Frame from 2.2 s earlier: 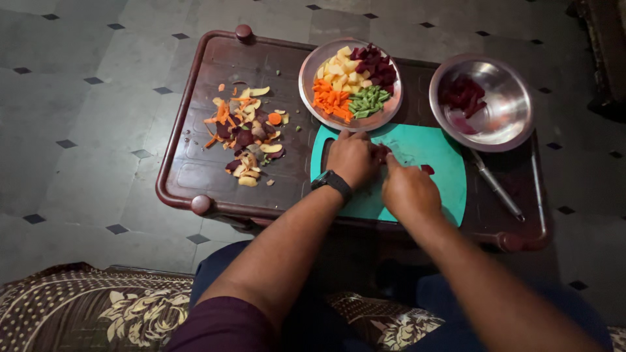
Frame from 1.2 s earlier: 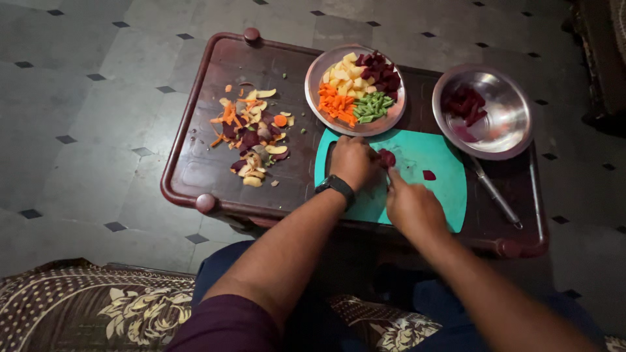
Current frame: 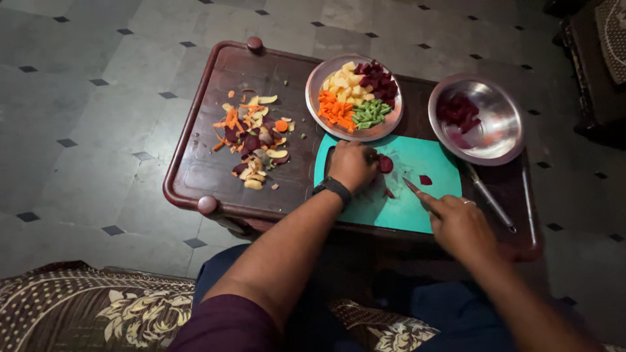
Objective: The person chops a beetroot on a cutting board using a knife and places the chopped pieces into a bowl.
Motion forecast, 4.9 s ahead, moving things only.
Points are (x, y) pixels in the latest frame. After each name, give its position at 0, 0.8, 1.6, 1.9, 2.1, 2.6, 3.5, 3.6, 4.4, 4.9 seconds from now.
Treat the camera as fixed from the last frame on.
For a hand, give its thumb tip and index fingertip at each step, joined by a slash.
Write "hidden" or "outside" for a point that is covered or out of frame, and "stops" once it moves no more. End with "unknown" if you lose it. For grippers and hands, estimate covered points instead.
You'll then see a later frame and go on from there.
chopped beetroot pieces: (383, 163) (383, 159) (382, 157) (383, 161) (384, 160) (389, 161) (410, 156) (406, 156) (460, 112) (449, 114)
right hand: (430, 215)/(418, 194) (383, 168)/(390, 150) (382, 171)/(385, 158) (386, 171)/(384, 154) (384, 175)/(384, 155) (388, 173)/(387, 161) (414, 149)/(402, 145) (412, 148)/(398, 143) (454, 114)/(455, 106) (479, 96)/(481, 90)

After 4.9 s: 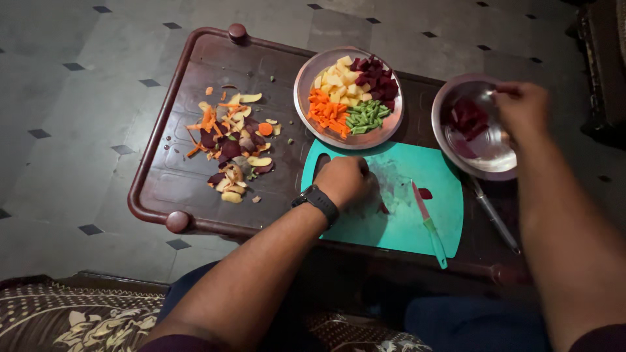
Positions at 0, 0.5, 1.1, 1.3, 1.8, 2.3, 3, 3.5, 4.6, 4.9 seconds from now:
small knife with teal handle: (428, 223) (428, 223) (428, 223) (428, 223) (428, 223) (428, 223) (464, 223) (469, 232) (447, 230) (390, 207)
teal cutting board: (382, 197) (382, 197) (382, 197) (382, 197) (382, 197) (382, 197) (386, 196) (378, 218) (365, 206) (366, 206)
beetroot end slice: (424, 194) (424, 194) (433, 193) (444, 190) (345, 162) (267, 166) stops
left hand: (370, 177)/(364, 175) (371, 189)/(377, 169) (388, 211)/(389, 208) (390, 205)/(388, 204) (300, 142)/(298, 138) (328, 178)/(322, 173) (327, 167)/(304, 163) (305, 193)/(298, 197) (305, 180)/(286, 166) (310, 174)/(292, 159)
right hand: (492, 99)/(494, 92) (474, 117)/(488, 111) (426, 202)/(428, 192) (433, 197)/(436, 189) (336, 172)/(334, 159) (414, 211)/(429, 196) (461, 216)/(455, 214) (464, 220)/(452, 223) (446, 225)/(444, 225) (391, 222)/(389, 201)

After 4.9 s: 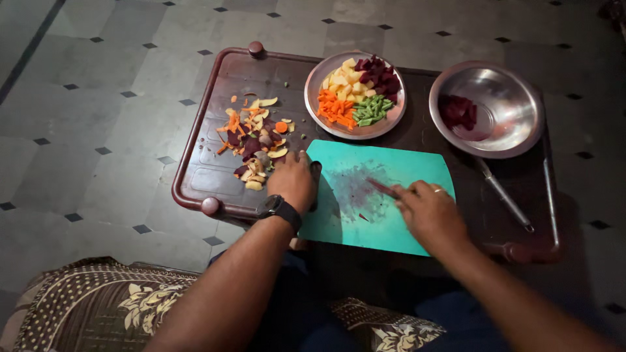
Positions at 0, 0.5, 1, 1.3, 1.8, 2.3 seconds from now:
steel plate of chopped vegetables: (355, 96) (350, 97) (340, 104) (338, 109) (341, 108) (333, 111)
steel bowl: (486, 109) (483, 110) (440, 110) (434, 109) (437, 112) (429, 110)
left hand: (318, 166)/(302, 154) (348, 149)/(354, 136) (348, 147)/(351, 142) (347, 148)/(349, 148) (347, 168)/(349, 151) (347, 155)/(350, 146)
right hand: (396, 206)/(393, 187) (448, 151)/(455, 128) (425, 158)/(411, 138) (425, 161)/(412, 138) (417, 161)/(418, 141) (414, 162)/(416, 143)

